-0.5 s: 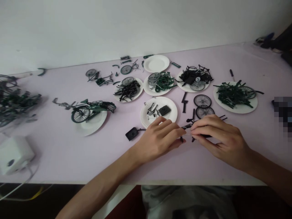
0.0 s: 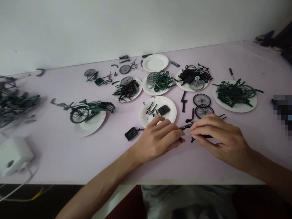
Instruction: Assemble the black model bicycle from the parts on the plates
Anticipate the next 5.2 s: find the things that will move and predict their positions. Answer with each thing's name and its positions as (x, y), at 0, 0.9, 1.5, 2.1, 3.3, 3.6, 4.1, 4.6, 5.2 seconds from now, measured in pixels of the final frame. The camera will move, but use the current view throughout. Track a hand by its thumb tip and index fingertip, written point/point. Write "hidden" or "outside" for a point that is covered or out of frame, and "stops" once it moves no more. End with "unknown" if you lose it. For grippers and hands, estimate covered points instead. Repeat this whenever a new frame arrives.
black model bicycle frame: (192, 130) (191, 131) (192, 132) (192, 132) (190, 132) (189, 132) (186, 131) (189, 130) (192, 126)
thin silver wire stay: (187, 130) (187, 132) (187, 132) (187, 132) (186, 133) (183, 131) (180, 128) (182, 128) (184, 127)
left hand: (183, 139)/(182, 136) (183, 137)/(181, 137) (184, 139)/(181, 137) (184, 139)/(182, 138) (185, 142)/(184, 139) (184, 140)/(181, 136) (182, 137)/(177, 135) (183, 139)/(183, 134) (186, 145)/(189, 145)
right hand: (195, 134)/(192, 137) (195, 135)/(191, 136) (195, 136)/(192, 138) (195, 138)/(192, 141) (196, 139)/(195, 145) (194, 140)/(190, 134) (192, 140)/(185, 131) (195, 136)/(184, 130) (195, 132)/(188, 125)

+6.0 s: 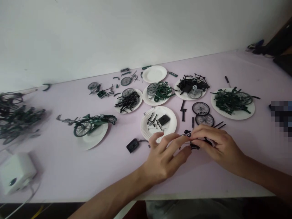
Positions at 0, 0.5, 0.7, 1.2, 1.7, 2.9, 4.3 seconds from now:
black model bicycle frame: (193, 141) (195, 141) (199, 139) (227, 114) (223, 114) (198, 142) (198, 145)
black spoked model wheel: (201, 109) (201, 109) (201, 109) (201, 109) (202, 109) (192, 160) (194, 148)
left hand: (185, 147)/(188, 151) (188, 151)/(189, 150) (181, 156)/(179, 141) (193, 118)/(201, 110) (196, 112)/(203, 112) (193, 173)/(198, 169) (186, 147)/(190, 151)
right hand: (194, 139)/(190, 142) (193, 136)/(190, 141) (198, 132)/(197, 136) (230, 105)/(225, 110) (226, 101)/(219, 106) (194, 134)/(193, 137) (192, 138)/(190, 138)

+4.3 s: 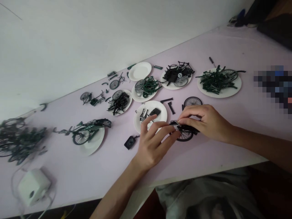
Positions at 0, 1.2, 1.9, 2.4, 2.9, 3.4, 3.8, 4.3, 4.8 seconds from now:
black model bicycle frame: (185, 128) (180, 128) (181, 126) (181, 125) (182, 126) (181, 125) (183, 127) (180, 133) (180, 128)
black spoked model wheel: (183, 132) (179, 131) (180, 129) (180, 130) (181, 129) (180, 128) (177, 129) (177, 127) (175, 132)
left hand: (175, 132)/(178, 134) (174, 137)/(169, 134) (172, 134)/(173, 133) (170, 133)/(174, 135) (169, 133)/(174, 132) (175, 133)/(171, 129) (175, 134)/(173, 125) (170, 129)/(169, 130) (176, 141)/(171, 131)
right hand: (177, 122)/(177, 123) (180, 142)/(167, 118) (182, 128)/(168, 117) (181, 128)/(169, 121) (181, 126)/(172, 121) (182, 127)/(170, 120) (180, 132)/(171, 119) (177, 134)/(173, 133) (179, 135)/(174, 130)

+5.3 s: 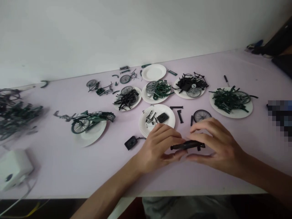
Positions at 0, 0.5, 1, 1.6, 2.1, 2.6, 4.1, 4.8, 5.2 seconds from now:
black model bicycle frame: (191, 145) (189, 138) (187, 134) (184, 140) (190, 150) (192, 153) (192, 145) (203, 155) (200, 148)
black spoked model wheel: (184, 146) (185, 145) (182, 138) (177, 141) (180, 151) (183, 158) (189, 160) (201, 173) (205, 164)
left hand: (187, 151)/(185, 142) (179, 151)/(183, 141) (179, 142)/(179, 136) (176, 145)/(179, 139) (178, 156)/(185, 139) (185, 156)/(189, 142) (185, 150)/(188, 143) (195, 157)/(197, 153) (195, 159)/(197, 152)
right hand: (188, 152)/(190, 138) (230, 138)/(221, 146) (205, 136)/(210, 139) (194, 142)/(191, 136) (192, 148)/(186, 136) (191, 148)/(183, 137) (207, 124)/(202, 126) (205, 120)/(194, 119) (200, 122)/(195, 123)

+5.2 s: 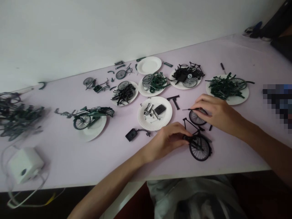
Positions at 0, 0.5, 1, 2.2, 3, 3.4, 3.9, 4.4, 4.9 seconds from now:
black model bicycle frame: (195, 134) (189, 128) (189, 129) (189, 129) (189, 128) (188, 128) (187, 130) (192, 130) (190, 124)
black spoked model wheel: (199, 148) (197, 141) (194, 143) (195, 142) (196, 139) (196, 140) (195, 141) (196, 144) (194, 137)
small black-handled screwdriver: (192, 109) (191, 118) (189, 119) (189, 117) (190, 117) (195, 118) (195, 121) (201, 100) (194, 99)
left hand: (191, 144)/(192, 138) (187, 132)/(188, 127) (185, 132)/(187, 127) (186, 132)/(188, 129) (187, 138)/(188, 129) (189, 139)/(188, 131) (187, 138)/(189, 131) (189, 140)/(192, 136) (185, 136)/(189, 133)
right hand: (195, 110)/(190, 112) (197, 110)/(198, 112) (194, 114)/(195, 115) (189, 121)/(180, 115) (193, 120)/(183, 112) (187, 123)/(187, 119) (188, 124)/(187, 125) (197, 105)/(194, 100) (197, 103)/(193, 104)

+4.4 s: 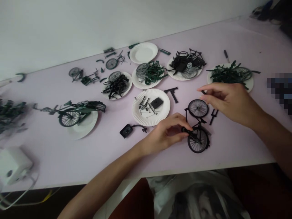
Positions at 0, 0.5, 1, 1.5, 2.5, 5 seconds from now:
black model bicycle frame: (194, 126) (192, 119) (184, 114) (187, 116) (192, 112) (180, 102)
black spoked model wheel: (198, 141) (196, 134) (197, 113) (202, 115) (189, 112) (178, 116)
small black-handled screwdriver: (204, 92) (196, 90) (197, 81) stops
left hand: (190, 137)/(194, 132) (186, 132)/(191, 129) (172, 124)/(181, 126) (163, 114)/(161, 112) (128, 109)/(126, 102) (134, 132)/(135, 123)
right hand: (200, 97)/(196, 92) (199, 96)/(195, 96) (189, 123)/(187, 118) (195, 117)/(188, 115) (191, 117)/(187, 109) (179, 108)/(181, 110)

